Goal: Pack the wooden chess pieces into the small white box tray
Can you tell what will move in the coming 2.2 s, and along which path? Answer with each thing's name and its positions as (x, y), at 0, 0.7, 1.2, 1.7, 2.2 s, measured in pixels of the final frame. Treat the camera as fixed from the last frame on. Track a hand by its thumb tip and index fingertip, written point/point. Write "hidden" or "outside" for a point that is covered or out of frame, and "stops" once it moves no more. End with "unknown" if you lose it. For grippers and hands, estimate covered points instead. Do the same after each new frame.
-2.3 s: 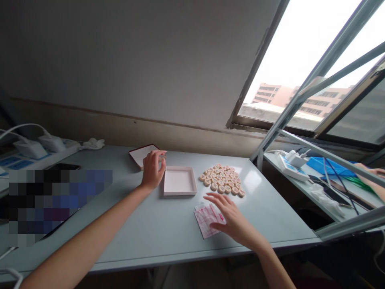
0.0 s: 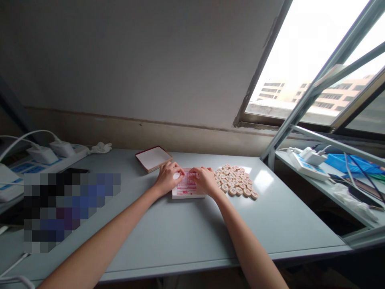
left hand: (182, 175)/(184, 175) (191, 189)/(189, 192) (191, 190)/(192, 192) (193, 193)/(192, 197) unknown

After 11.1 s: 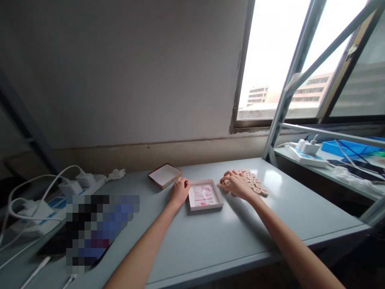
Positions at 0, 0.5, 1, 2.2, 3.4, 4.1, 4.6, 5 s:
round wooden chess piece: (223, 181) (195, 185) stops
round wooden chess piece: hidden hidden hidden hidden hidden (218, 178) (211, 185) (211, 185)
right hand: (220, 183)/(221, 183) (196, 186)/(195, 184) (216, 180)/(214, 177) (210, 183)/(209, 182) (210, 183)/(212, 182) (219, 178)/(221, 177) (212, 188)/(213, 184) (214, 181)/(215, 183)

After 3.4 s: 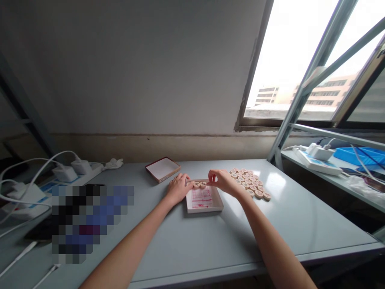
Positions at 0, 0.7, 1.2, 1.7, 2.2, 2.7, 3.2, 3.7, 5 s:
round wooden chess piece: hidden (218, 177) (210, 184) stops
round wooden chess piece: hidden hidden hidden hidden hidden (228, 182) (192, 189) stops
left hand: (193, 182)/(189, 181) (187, 182)/(188, 183) (187, 182)/(189, 182) (187, 181)/(187, 182) (187, 180)/(187, 182) (187, 180)/(187, 182) (190, 174)/(188, 184) (195, 189)/(190, 180) (187, 180)/(189, 181)
right hand: (209, 182)/(211, 181) (219, 177)/(221, 176) (211, 187)/(212, 183) (213, 180)/(214, 182) (232, 180)/(233, 178) (228, 183)/(231, 182) (195, 188)/(196, 185) (227, 176)/(226, 175) (242, 196)/(233, 187)

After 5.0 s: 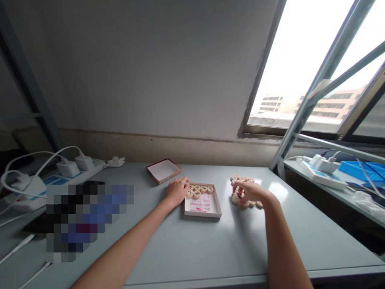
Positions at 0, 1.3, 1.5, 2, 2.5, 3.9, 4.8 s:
round wooden chess piece: hidden hidden hidden hidden hidden (244, 202) (190, 201)
left hand: (188, 184)/(190, 185) (188, 185)/(189, 185) (188, 185)/(189, 185) (188, 185)/(189, 185) (196, 196)/(191, 186) (189, 184)/(189, 185) (188, 185)/(189, 185)
right hand: (243, 204)/(234, 195) (205, 199)/(204, 196) (205, 197)/(205, 192) (207, 193)/(209, 195) (236, 198)/(234, 193) (243, 200)/(240, 194) (192, 203)/(189, 195)

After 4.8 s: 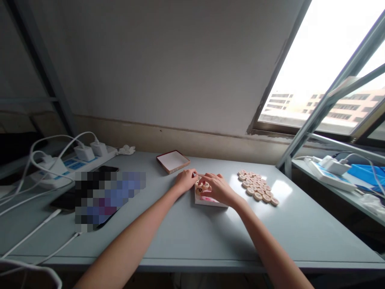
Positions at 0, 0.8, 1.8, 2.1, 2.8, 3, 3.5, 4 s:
round wooden chess piece: hidden (247, 189) (207, 192) stops
round wooden chess piece: hidden hidden hidden hidden (227, 191) (217, 190) (213, 192) (213, 192)
right hand: (202, 192)/(199, 185) (247, 186)/(248, 186) (209, 192)/(209, 194) (236, 183)/(235, 187) (227, 192)/(227, 188) (217, 193)/(217, 188) (218, 192)/(221, 195) (261, 201)/(259, 199)

